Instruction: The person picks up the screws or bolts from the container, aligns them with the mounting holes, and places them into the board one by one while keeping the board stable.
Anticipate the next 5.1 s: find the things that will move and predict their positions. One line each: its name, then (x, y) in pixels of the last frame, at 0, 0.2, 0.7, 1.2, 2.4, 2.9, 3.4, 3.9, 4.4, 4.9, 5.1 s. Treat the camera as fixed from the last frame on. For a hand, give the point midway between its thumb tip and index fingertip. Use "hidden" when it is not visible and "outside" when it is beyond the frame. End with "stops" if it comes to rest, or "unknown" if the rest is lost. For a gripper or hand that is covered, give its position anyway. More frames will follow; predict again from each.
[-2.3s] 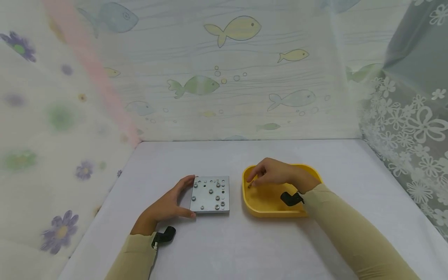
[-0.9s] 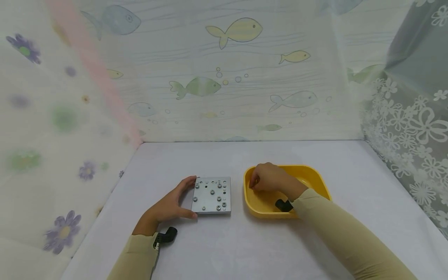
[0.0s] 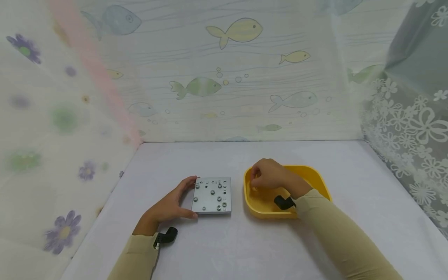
small silver screw: (252, 185) (250, 181) (245, 176) (230, 171) (207, 185) stops
right hand: (250, 183) (250, 178) (243, 172) (229, 166) (206, 179) (205, 181) (205, 184) stops

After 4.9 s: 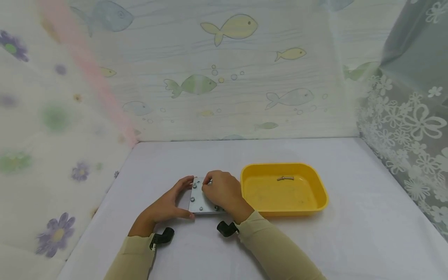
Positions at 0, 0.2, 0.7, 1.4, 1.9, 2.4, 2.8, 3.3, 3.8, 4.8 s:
small silver screw: (290, 179) (290, 179) (290, 179) (290, 179) (290, 179) (289, 180) (289, 180) (283, 182) (283, 184) (277, 179)
right hand: (203, 186) (203, 186) (211, 180) (247, 167) (276, 167) (285, 177) (290, 182) (283, 185) (285, 186) (274, 176)

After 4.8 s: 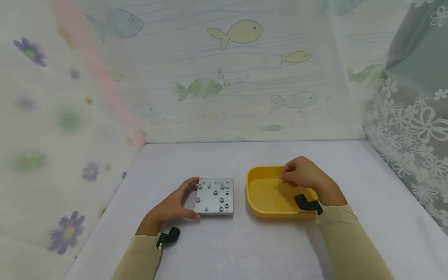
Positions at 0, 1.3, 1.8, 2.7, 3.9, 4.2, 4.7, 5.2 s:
small silver screw: (282, 180) (253, 161) (245, 163) (234, 172) (226, 188) stops
right hand: (279, 177) (254, 158) (242, 164) (231, 173) (222, 188) stops

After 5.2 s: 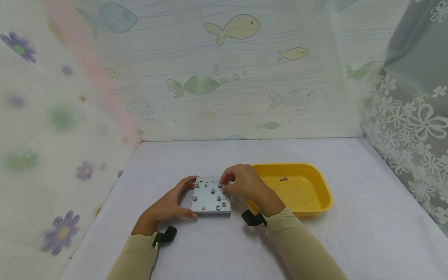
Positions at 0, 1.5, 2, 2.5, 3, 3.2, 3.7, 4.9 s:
right hand: (220, 187) (221, 192) (222, 192) (222, 190) (232, 177) (243, 173) (272, 174) (284, 182)

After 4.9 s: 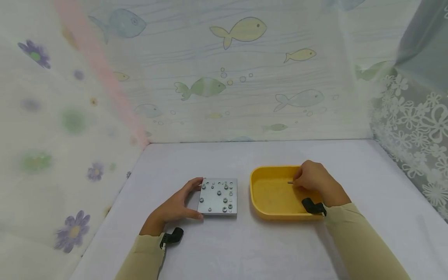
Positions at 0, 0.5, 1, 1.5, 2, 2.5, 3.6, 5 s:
small silver screw: (291, 183) (290, 183) (291, 184) (290, 179) (287, 167) (266, 155) (232, 174) (231, 185)
right hand: (291, 184) (292, 186) (293, 187) (292, 180) (287, 169) (267, 157) (232, 173) (230, 183)

